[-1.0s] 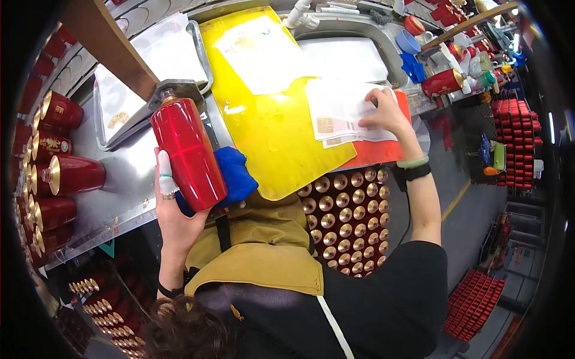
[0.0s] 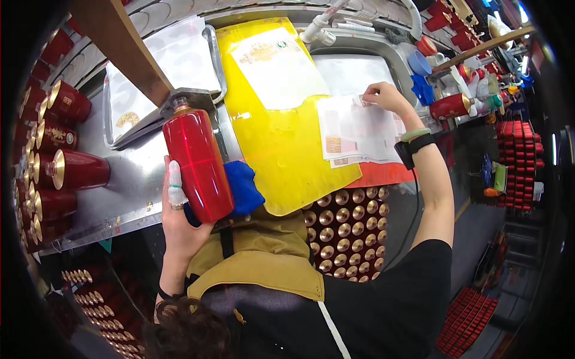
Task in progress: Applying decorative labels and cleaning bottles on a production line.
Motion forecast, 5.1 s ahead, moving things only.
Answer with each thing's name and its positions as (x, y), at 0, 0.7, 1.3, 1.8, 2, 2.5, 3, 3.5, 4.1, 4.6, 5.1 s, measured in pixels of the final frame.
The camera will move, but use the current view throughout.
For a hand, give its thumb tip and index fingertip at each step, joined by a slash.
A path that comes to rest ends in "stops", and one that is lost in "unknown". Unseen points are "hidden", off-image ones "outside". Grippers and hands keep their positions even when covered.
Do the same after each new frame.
gold character decal label: (359, 104) (338, 64) (192, 156) (199, 141) (202, 145) (200, 149) (199, 147) (202, 147) (201, 145) (198, 143) (196, 144)
dark green scraper: hidden hidden (198, 143) (235, 111) (232, 128) (232, 132) (234, 134) (235, 139) (235, 141) (240, 186) (235, 207)
left hand: (216, 208)/(174, 162) (221, 205)/(167, 159) (206, 200)/(164, 142) (208, 176)/(184, 143) (211, 181)/(182, 142) (210, 182)/(178, 143) (205, 183)/(177, 147) (207, 182)/(176, 146) (206, 180)/(178, 147) stops
right hand: (363, 97)/(366, 98) (340, 55)/(338, 54) (201, 148)/(178, 144) (201, 116)/(217, 112) (202, 131)/(219, 129) (199, 137)/(219, 131) (204, 135)/(218, 133) (203, 144)/(222, 136) (204, 140)/(221, 136) (235, 174)/(229, 159) (226, 197)/(223, 185)

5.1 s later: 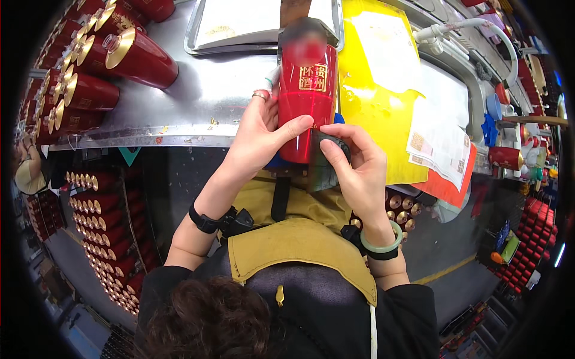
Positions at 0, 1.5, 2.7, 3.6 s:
red bottle with gold top: (307, 99) (308, 101) (306, 102) (89, 133)
dark green scraper: (328, 158) hidden hidden (382, 103)
left hand: (312, 118)/(287, 77) (297, 121)/(270, 76) (240, 80)/(271, 71) (96, 113)/(77, 133)
right hand: (324, 144)/(325, 131) (326, 72)/(311, 63) (339, 80)/(324, 76) (387, 100)/(394, 91)

